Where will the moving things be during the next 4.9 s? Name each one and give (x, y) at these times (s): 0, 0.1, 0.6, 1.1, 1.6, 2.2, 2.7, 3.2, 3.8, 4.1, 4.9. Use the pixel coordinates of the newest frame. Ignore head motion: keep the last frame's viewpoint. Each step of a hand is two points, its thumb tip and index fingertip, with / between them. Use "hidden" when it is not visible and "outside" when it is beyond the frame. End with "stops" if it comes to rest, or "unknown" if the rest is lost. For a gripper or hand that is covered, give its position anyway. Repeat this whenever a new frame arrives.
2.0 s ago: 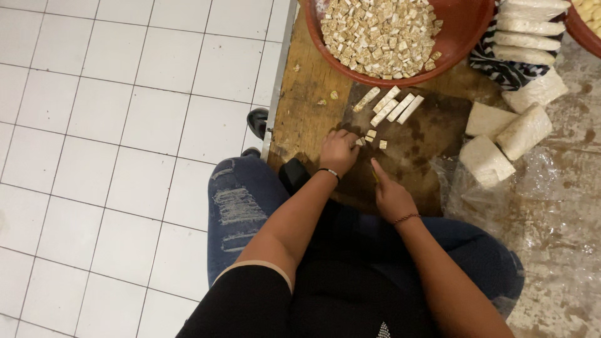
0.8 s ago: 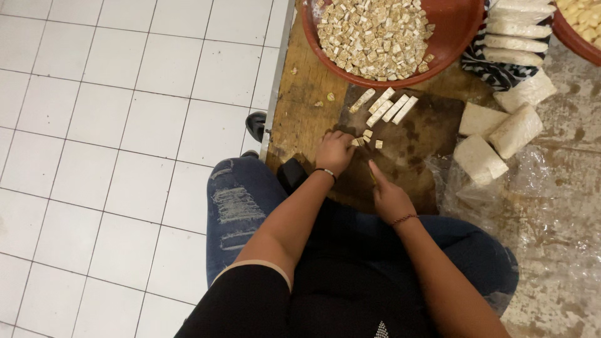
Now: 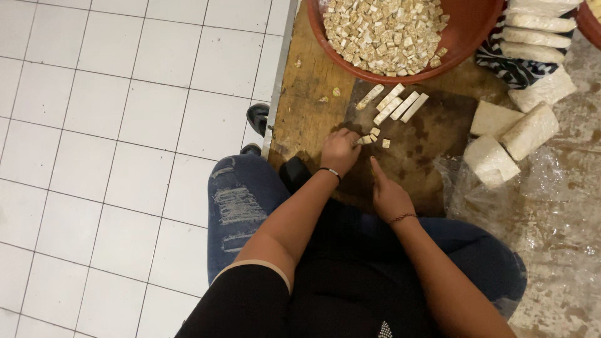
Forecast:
knife with yellow handle: (369, 157) (369, 156) (372, 160) (370, 156) (366, 156) (376, 157) (365, 156) (364, 155) (383, 158) (403, 135) (401, 137)
left hand: (359, 146)/(358, 141) (359, 144)/(357, 141) (358, 142)/(356, 134) (355, 142)/(355, 136) (357, 144)/(355, 141) (358, 147)/(353, 128) (355, 144)/(353, 138) (355, 144)/(352, 138) (349, 142)/(347, 134) (355, 146)/(347, 129) (371, 51)/(367, 42)
right hand: (375, 185)/(373, 158) (375, 184)/(372, 157) (382, 188)/(379, 160) (377, 183)/(373, 155) (373, 184)/(370, 157) (383, 187)/(381, 159) (373, 185)/(369, 158) (371, 181)/(367, 156) (396, 182)/(389, 153) (402, 154)/(409, 127) (394, 161)/(409, 136)

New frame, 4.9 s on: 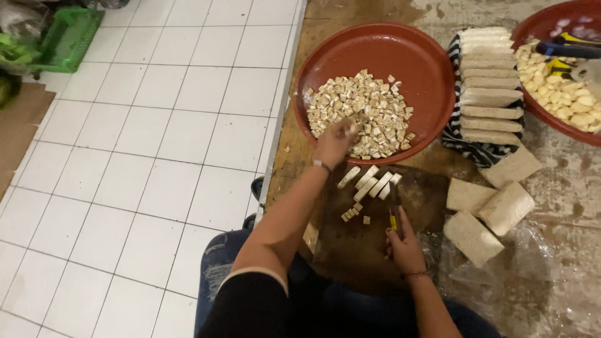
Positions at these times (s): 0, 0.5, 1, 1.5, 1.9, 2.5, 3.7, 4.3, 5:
small clump of tempeh cubes: (347, 215) (347, 215) (348, 215) (341, 180) (348, 113) hidden hidden hidden hidden
pair of tempeh cubes: (354, 211) (354, 211) (354, 211) (354, 211) (354, 211) (354, 212) (340, 108) hidden hidden
tempeh cube: (358, 207) (358, 207) (358, 207) (358, 207) (358, 207) (358, 207) (358, 207) (361, 170) (364, 129)
left hand: (356, 135)/(352, 127) (338, 167)/(336, 158) (354, 222)/(347, 206) (342, 181)/(344, 174) (352, 114)/(350, 96) (354, 213)/(349, 201) (346, 107)/(340, 89) (359, 215)/(362, 206) (366, 134)/(366, 133)
right hand: (388, 232)/(401, 207) (388, 231)/(401, 205) (396, 229)/(412, 203) stops

